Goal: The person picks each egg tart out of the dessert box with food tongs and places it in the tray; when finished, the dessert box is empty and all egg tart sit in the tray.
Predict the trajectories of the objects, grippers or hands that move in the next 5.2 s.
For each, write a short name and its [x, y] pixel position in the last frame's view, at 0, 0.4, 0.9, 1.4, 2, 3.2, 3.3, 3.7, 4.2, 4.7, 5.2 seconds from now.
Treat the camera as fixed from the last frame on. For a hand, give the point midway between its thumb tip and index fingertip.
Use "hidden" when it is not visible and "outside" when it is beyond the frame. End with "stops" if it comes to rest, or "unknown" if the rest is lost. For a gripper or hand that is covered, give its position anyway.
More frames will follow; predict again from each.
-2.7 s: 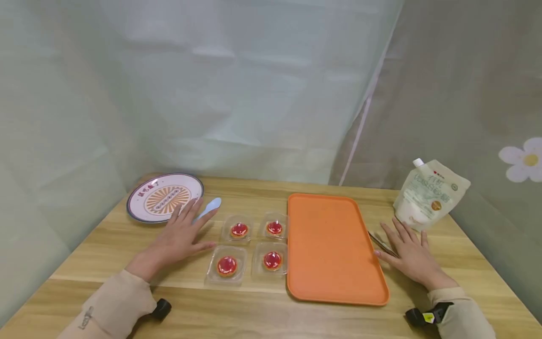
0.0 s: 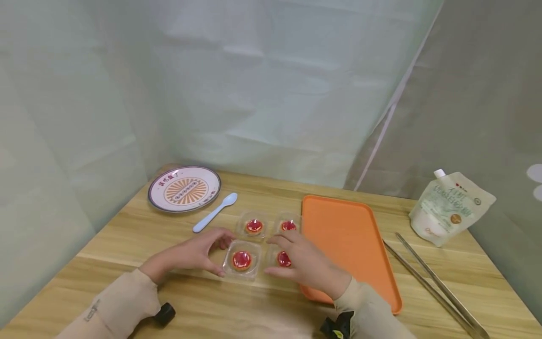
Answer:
clear plastic dessert box lid: [242, 259] [242, 259] [242, 259] [242, 259] [241, 257] [246, 255] [246, 255] [248, 256] [247, 267] [239, 289] [234, 304]
left hand: [222, 257] [222, 258] [222, 258] [222, 259] [222, 259] [224, 252] [226, 250] [235, 258] [231, 271] [220, 290] [213, 304]
right hand: [257, 256] [238, 254] [227, 259] [223, 259] [225, 248] [248, 256] [248, 256] [246, 255] [247, 271] [242, 290] [235, 308]

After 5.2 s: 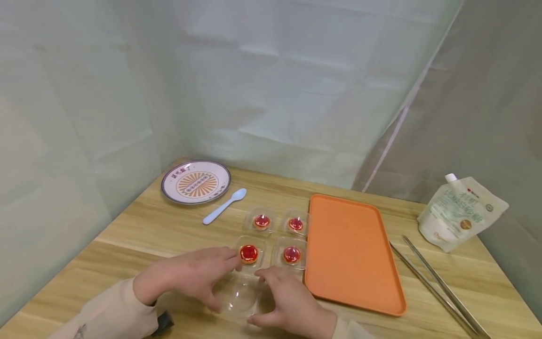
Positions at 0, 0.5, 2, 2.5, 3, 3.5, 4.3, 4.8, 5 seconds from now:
left hand: [221, 293] [218, 296] [260, 249] [270, 250] [271, 251] [271, 253] [271, 254] [272, 252] [274, 248]
right hand: [241, 298] [239, 302] [275, 252] [277, 250] [274, 251] [272, 251] [275, 247] [283, 245] [288, 244]

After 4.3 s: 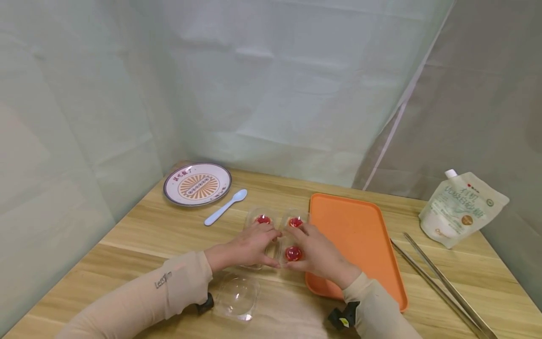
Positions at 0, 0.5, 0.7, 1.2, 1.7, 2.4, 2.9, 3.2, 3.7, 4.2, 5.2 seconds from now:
clear plastic dessert box lid: [293, 250] [294, 244] [295, 242] [295, 246] [295, 259] [291, 285] [287, 298] stops
left hand: [272, 253] [273, 251] [274, 247] [279, 248] [283, 258] [276, 283] [272, 300] [270, 300] [269, 296] [269, 293] [253, 243]
right hand: [276, 247] [283, 244] [288, 243] [292, 245] [292, 255] [292, 284] [288, 303] [286, 302] [286, 301] [286, 300] [296, 269]

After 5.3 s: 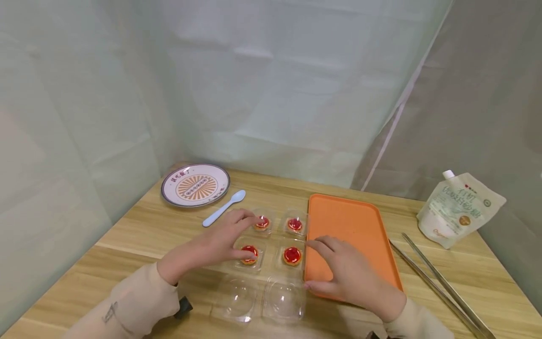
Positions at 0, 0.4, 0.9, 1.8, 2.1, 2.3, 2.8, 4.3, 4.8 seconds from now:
clear plastic dessert box lid: [262, 222] [262, 222] [262, 222] [262, 222] [262, 222] [262, 222] [262, 222] [265, 208] [271, 199]
left hand: [250, 239] [242, 222] [238, 217] [238, 220] [240, 221] stops
right hand: [295, 264] [292, 240] [282, 221] [258, 213] [252, 214] [249, 215] [244, 219] [252, 208] [262, 199]

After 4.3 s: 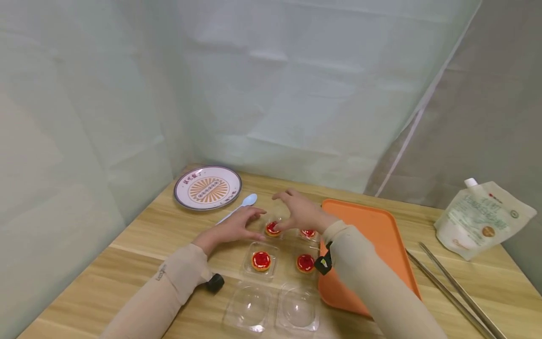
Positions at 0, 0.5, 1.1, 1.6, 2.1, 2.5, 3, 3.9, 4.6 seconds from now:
clear plastic dessert box lid: [278, 213] [284, 204] [289, 200] [283, 203] [280, 204] [278, 206] [280, 208] [280, 208] hidden
left hand: [255, 225] [256, 225] [256, 226] [256, 226] [257, 226] [257, 226] [257, 224] [280, 220] [290, 226]
right hand: [264, 213] [275, 204] [279, 195] [274, 197] [275, 203] [273, 204] [279, 198] [296, 207] [297, 226]

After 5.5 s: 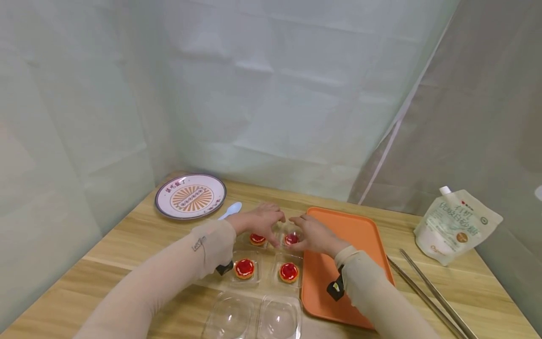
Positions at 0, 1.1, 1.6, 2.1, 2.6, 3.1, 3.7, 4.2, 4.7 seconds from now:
clear plastic dessert box lid: [291, 236] [309, 223] [315, 219] [309, 214] [299, 218] stops
right hand: [279, 235] [296, 222] [304, 216] [302, 210] [295, 214] [291, 217] [291, 214] [296, 209] [301, 211]

